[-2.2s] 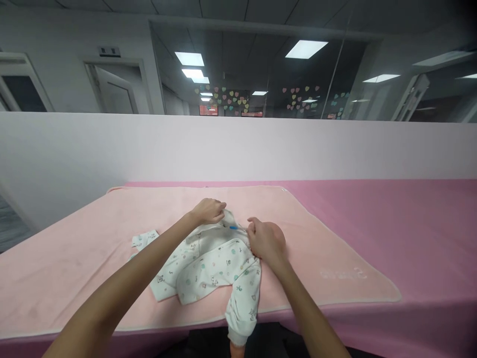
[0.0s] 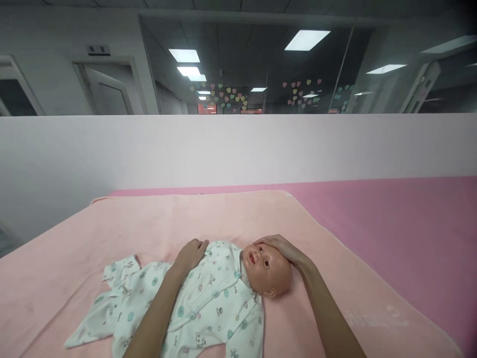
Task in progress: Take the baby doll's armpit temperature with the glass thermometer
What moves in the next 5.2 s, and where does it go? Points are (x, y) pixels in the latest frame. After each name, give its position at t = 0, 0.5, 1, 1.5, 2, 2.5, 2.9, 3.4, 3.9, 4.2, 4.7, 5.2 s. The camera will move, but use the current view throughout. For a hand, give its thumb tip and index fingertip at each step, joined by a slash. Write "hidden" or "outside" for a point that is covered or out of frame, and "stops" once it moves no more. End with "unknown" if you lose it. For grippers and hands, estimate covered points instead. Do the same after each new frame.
right hand: (263, 240)/(254, 245) (272, 240)/(263, 246) (285, 236)/(276, 237) (278, 245)/(269, 248) (284, 239)/(271, 242) (285, 239)/(273, 241) (282, 242)/(270, 245) (280, 244)/(269, 246) stops

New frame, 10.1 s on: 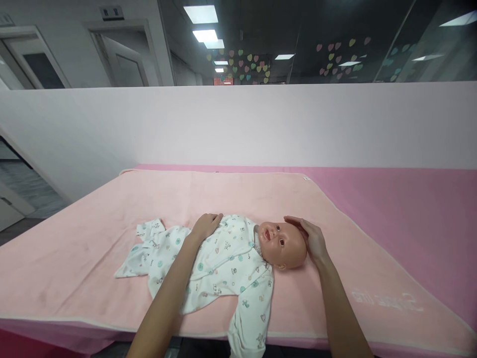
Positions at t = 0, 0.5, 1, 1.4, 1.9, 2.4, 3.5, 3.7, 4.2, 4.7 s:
glass thermometer with blue end: hidden hidden hidden hidden hidden (254, 233) (293, 293) (309, 294) stops
white patterned baby onesie: (212, 263) (212, 263) (212, 263) (208, 263) (209, 264) (206, 266) (202, 271) (204, 270) (201, 274) (200, 270)
left hand: (224, 215)/(221, 227) (224, 214)/(221, 228) (223, 214)/(221, 227) (257, 255)/(255, 248) (227, 216)/(229, 222) (231, 220)/(231, 228) (251, 245)/(252, 241) (253, 248)/(253, 241) (250, 246)/(250, 241) (233, 229)/(234, 225)
right hand: (298, 221)/(287, 220) (299, 221)/(289, 220) (295, 222)/(285, 222) (303, 219)/(294, 219) (241, 235)/(241, 239) (267, 234)/(260, 237) (320, 306)/(307, 295) (336, 312)/(326, 299) (290, 294)/(281, 281) (248, 252)/(239, 239)

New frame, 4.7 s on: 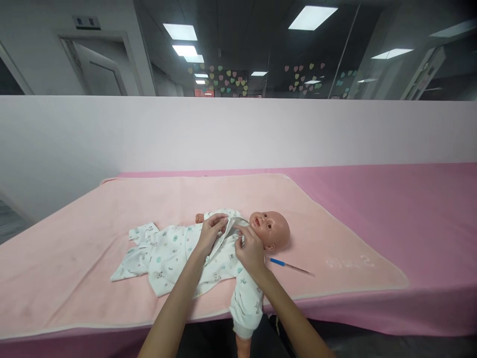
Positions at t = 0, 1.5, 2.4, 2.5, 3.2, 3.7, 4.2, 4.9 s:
left hand: (227, 219)/(227, 217) (238, 232)/(239, 229) (235, 225)/(237, 226) (235, 226)/(236, 226) (214, 244)/(218, 238) (214, 247)/(220, 241) (216, 248)/(221, 239) (219, 248)/(221, 241)
right hand: (242, 238)/(233, 228) (243, 233)/(237, 228) (240, 234)/(235, 229) (239, 234)/(235, 229) (241, 235)/(235, 230) (226, 245)/(220, 242) (226, 249)/(221, 252) (227, 243)/(221, 243)

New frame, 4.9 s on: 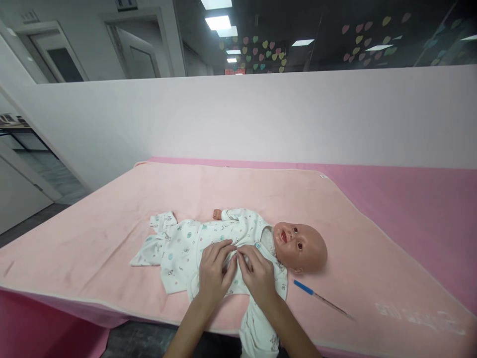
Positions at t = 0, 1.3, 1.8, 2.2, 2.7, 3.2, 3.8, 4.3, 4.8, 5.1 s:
left hand: (233, 258)/(237, 249) (230, 261)/(233, 263) (225, 262)/(234, 252) (205, 263)/(211, 255) (203, 266)/(214, 258) (210, 271)/(215, 258) (213, 269)/(217, 260) (212, 268)/(218, 261) (212, 267)/(217, 260) (214, 270)/(216, 269)
right hand: (243, 255)/(236, 253) (244, 255)/(237, 255) (246, 253)/(239, 253) (229, 262)/(224, 260) (220, 271)/(216, 272) (222, 267)/(217, 265) (223, 264)/(218, 263) stops

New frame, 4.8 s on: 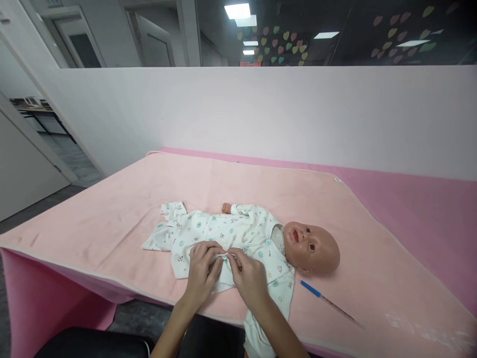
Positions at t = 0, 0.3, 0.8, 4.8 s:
left hand: (220, 257)/(226, 252) (223, 261)/(224, 260) (213, 255)/(211, 253) unknown

